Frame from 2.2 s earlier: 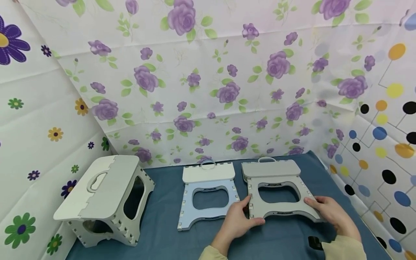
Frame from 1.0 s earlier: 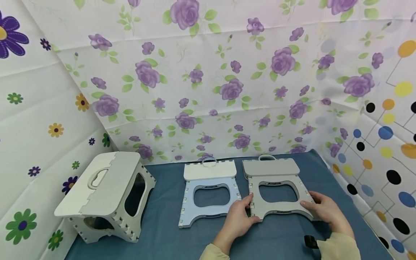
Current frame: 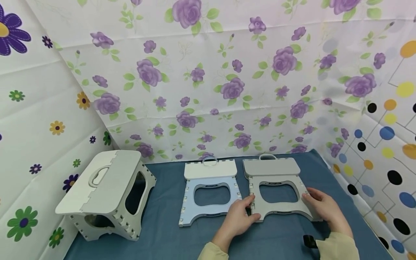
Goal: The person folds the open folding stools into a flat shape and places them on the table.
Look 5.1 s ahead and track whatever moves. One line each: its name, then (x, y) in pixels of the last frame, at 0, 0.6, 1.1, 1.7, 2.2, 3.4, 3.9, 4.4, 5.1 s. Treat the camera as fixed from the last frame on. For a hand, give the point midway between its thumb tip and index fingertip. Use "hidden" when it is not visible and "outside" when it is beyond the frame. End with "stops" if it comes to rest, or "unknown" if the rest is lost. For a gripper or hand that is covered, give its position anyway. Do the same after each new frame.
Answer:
off-white folding stool with grey seat: (110, 194) (110, 194) (110, 194) (110, 194) (109, 193) (113, 190) (128, 189) (126, 189) (123, 191)
left hand: (254, 203) (253, 202) (223, 192) (149, 222) (124, 219) (122, 213) (123, 212) (107, 211) (104, 210)
right hand: (301, 187) (301, 187) (307, 182) (311, 177) (313, 180) (312, 181) (297, 180) (268, 181) (202, 191)

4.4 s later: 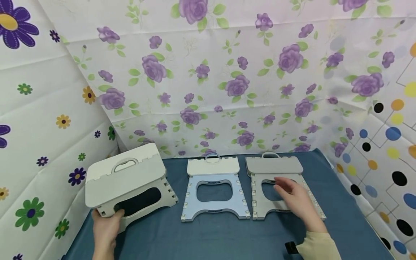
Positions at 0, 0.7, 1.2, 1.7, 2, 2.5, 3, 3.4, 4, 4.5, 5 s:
right hand: (270, 179) (204, 187) (162, 200) (155, 202) (155, 204) (154, 203) stops

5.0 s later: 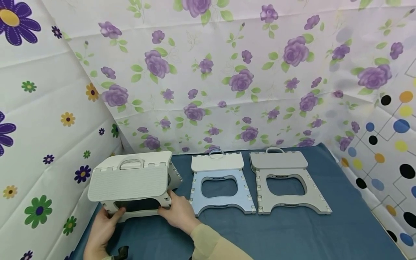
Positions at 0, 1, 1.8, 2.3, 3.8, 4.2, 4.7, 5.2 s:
left hand: (122, 200) (121, 198) (121, 197) (122, 197) (123, 196) (122, 194) (118, 191) (116, 193)
right hand: (160, 198) (162, 199) (162, 200) (161, 200) (163, 200) (164, 198) (170, 194) (166, 201)

